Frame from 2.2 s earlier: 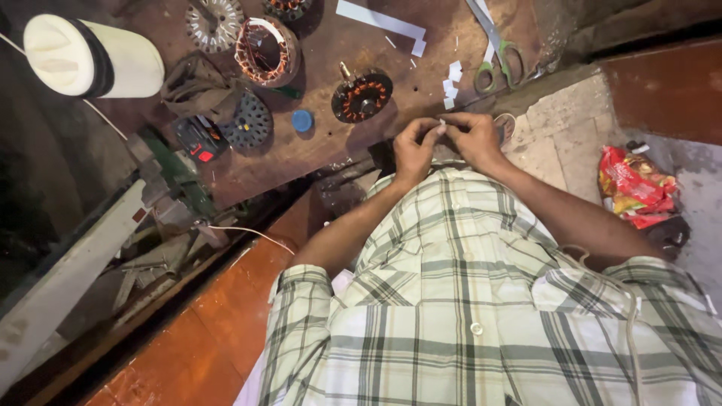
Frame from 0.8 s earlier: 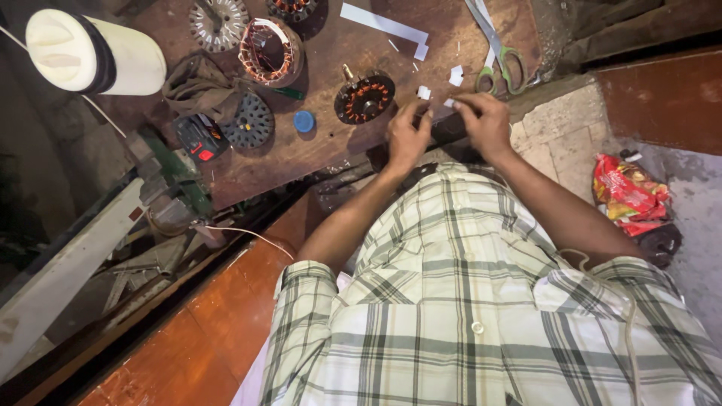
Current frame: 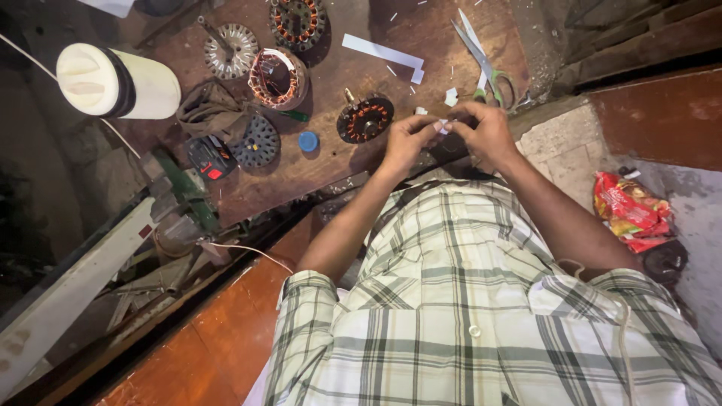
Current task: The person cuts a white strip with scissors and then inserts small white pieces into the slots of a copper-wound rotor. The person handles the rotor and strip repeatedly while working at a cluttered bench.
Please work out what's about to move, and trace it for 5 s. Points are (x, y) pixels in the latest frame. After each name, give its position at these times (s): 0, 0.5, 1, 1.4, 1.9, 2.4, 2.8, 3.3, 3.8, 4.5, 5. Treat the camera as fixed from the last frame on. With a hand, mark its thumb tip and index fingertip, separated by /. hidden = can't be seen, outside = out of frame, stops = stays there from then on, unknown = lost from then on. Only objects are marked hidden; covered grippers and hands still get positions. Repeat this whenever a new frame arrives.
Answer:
small white paper piece: (443, 126) (444, 117) (444, 113) (444, 113) (450, 120) (442, 123) (442, 124) (425, 126) (419, 110) hidden hidden
left hand: (437, 124)/(442, 122) (436, 116)/(441, 115) (439, 114)/(444, 112) (440, 114)/(443, 109) (436, 130)/(439, 117) (437, 129)/(439, 120) (438, 132)/(438, 124) (424, 133)/(422, 124) (423, 131)/(419, 120) (431, 117)/(434, 110) (435, 119)/(437, 105)
right hand: (451, 124)/(453, 114) (455, 118)/(453, 109) (454, 114)/(450, 109) (451, 114)/(448, 108) (457, 119)/(449, 117) (453, 125)/(446, 120) (447, 127)/(444, 121) (441, 137)/(450, 103) (463, 133)/(459, 120) (457, 110)/(453, 102) (455, 109)/(452, 102)

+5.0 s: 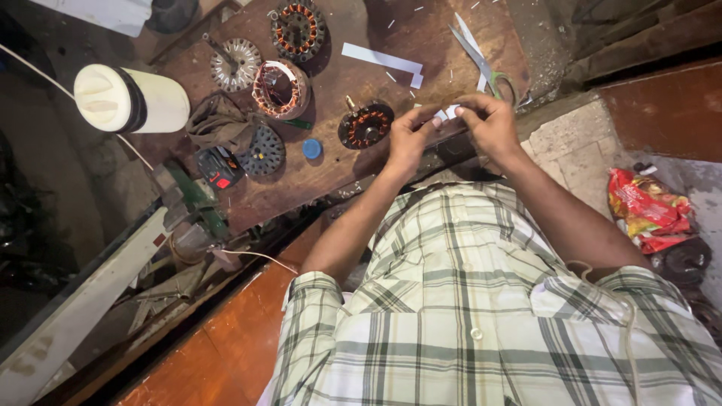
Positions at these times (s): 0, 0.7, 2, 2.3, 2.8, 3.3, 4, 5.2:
black copper-wound rotor with shaft: (365, 125) (365, 125) (365, 125) (365, 125) (365, 125) (374, 101) (388, 92) (391, 89)
small white paper piece: (441, 115) (447, 114) (482, 128) (473, 112) (453, 110) hidden hidden hidden
small white paper piece: (452, 111) hidden hidden hidden hidden (469, 65) (463, 49) (463, 49)
left hand: (438, 121)/(439, 107) (445, 121)/(448, 110) (478, 134)/(476, 126) (469, 121)/(468, 115) (452, 103)/(452, 104) (384, 110)/(350, 88) (401, 106)/(390, 80) (404, 97)/(398, 85)
right hand: (457, 110)/(453, 103) (454, 116)/(451, 106) (477, 119)/(472, 120) (481, 116)/(476, 112) (454, 117)/(449, 102) (482, 60)/(476, 57) (413, 94)/(407, 88) (410, 101)/(407, 97)

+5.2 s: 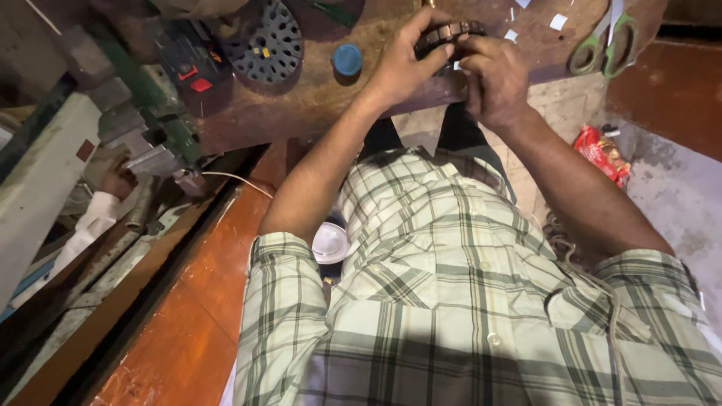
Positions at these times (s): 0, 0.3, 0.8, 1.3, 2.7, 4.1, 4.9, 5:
black copper-wound rotor with shaft: (449, 37) (455, 19) (471, 9) (439, 24) (427, 38) (546, 77) (560, 101) (563, 100)
small white paper piece: (457, 65) (457, 53) (472, 45) (460, 39) hidden hidden hidden hidden
left hand: (451, 48)/(450, 26) (455, 48)/(453, 16) (452, 51)/(457, 20) (452, 49)/(447, 32) (455, 63)/(453, 49) (450, 64)/(458, 23) (445, 61)/(439, 21) (444, 60)/(438, 28)
right hand: (464, 62)/(467, 59) (469, 59)/(469, 51) (484, 54)/(479, 45) (482, 44)/(473, 40) (479, 57)/(496, 41) (473, 40)/(473, 24) (558, 29)/(568, 12) (565, 36)/(580, 19)

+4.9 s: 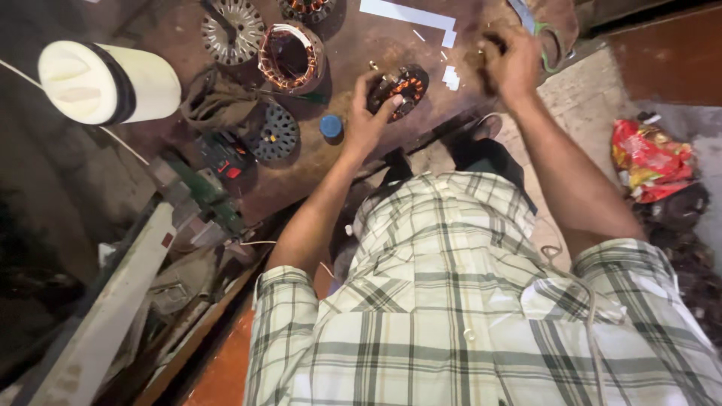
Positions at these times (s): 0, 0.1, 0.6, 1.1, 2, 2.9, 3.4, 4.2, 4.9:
black copper-wound rotor with shaft: (398, 92) (399, 93) (391, 109) (392, 68) (381, 58) (383, 62) (397, 85) (389, 55) (404, 88)
left hand: (396, 98)/(382, 75) (397, 98)/(385, 79) (390, 114)/(380, 98) (393, 76)/(386, 48) (388, 67)/(381, 44) (392, 71)/(385, 49) (393, 106)/(396, 80) (394, 62)/(392, 49) (402, 105)/(397, 76)
right hand: (478, 45)/(480, 32) (488, 48)/(493, 32) (446, 81)/(441, 66) (437, 54)/(443, 42) (412, 59)/(405, 51) (405, 66)/(400, 53) (415, 95)/(411, 69) (405, 55)/(405, 44) (420, 94)/(414, 67)

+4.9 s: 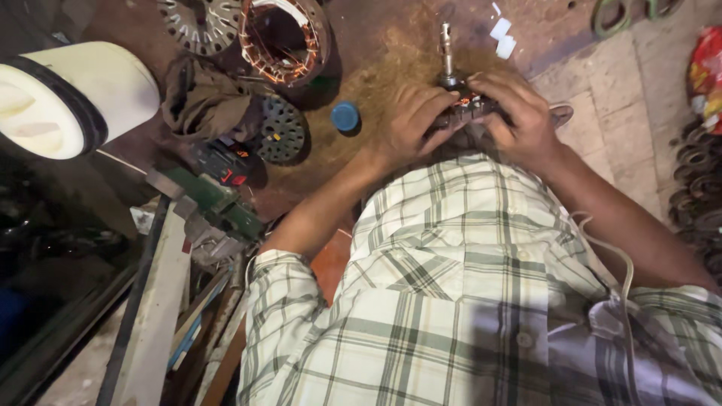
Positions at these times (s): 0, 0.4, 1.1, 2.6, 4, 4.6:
black copper-wound rotor with shaft: (460, 106) (462, 104) (458, 94) (451, 72) (437, 67) (439, 70)
small white paper piece: hidden hidden hidden (508, 44) (462, 81) (460, 80)
left hand: (455, 126)/(453, 94) (465, 123)/(454, 91) (455, 110)/(453, 83) (446, 84)/(438, 49) (449, 83)/(450, 47) (446, 87)/(446, 54)
right hand: (481, 110)/(477, 80) (483, 106)/(484, 79) (473, 102)/(473, 58) (526, 45)/(530, 22) (472, 83)/(469, 78) (474, 96)/(468, 85)

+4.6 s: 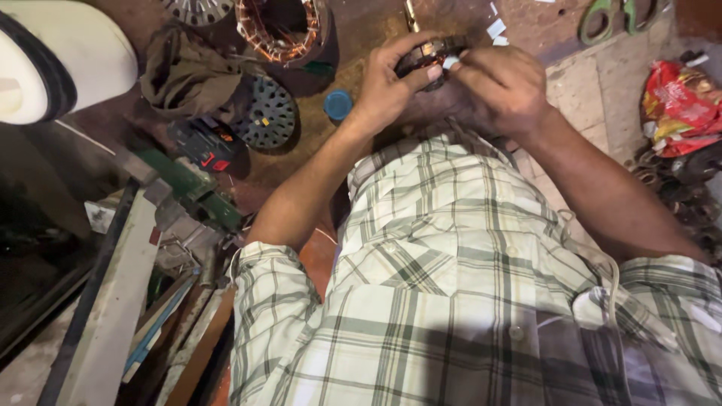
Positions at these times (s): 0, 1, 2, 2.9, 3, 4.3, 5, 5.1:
black copper-wound rotor with shaft: (429, 56) (431, 57) (450, 95) (442, 50) (443, 51) (442, 48) (436, 38) (432, 43)
small white paper piece: hidden hidden hidden hidden hidden (495, 35) (443, 62) (443, 60)
left hand: (435, 73)/(436, 41) (437, 65)/(433, 41) (446, 119)/(450, 89) (439, 67)/(439, 29) (439, 65)/(439, 27) (442, 67)/(435, 22) (440, 60)/(439, 25) (444, 60)/(442, 26)
right hand: (463, 81)/(458, 68) (468, 78)/(450, 67) (470, 101)/(462, 74) (461, 51)/(474, 18) (461, 50)/(471, 24) (506, 30)/(515, 22) (452, 73)/(456, 64) (460, 61)/(454, 58)

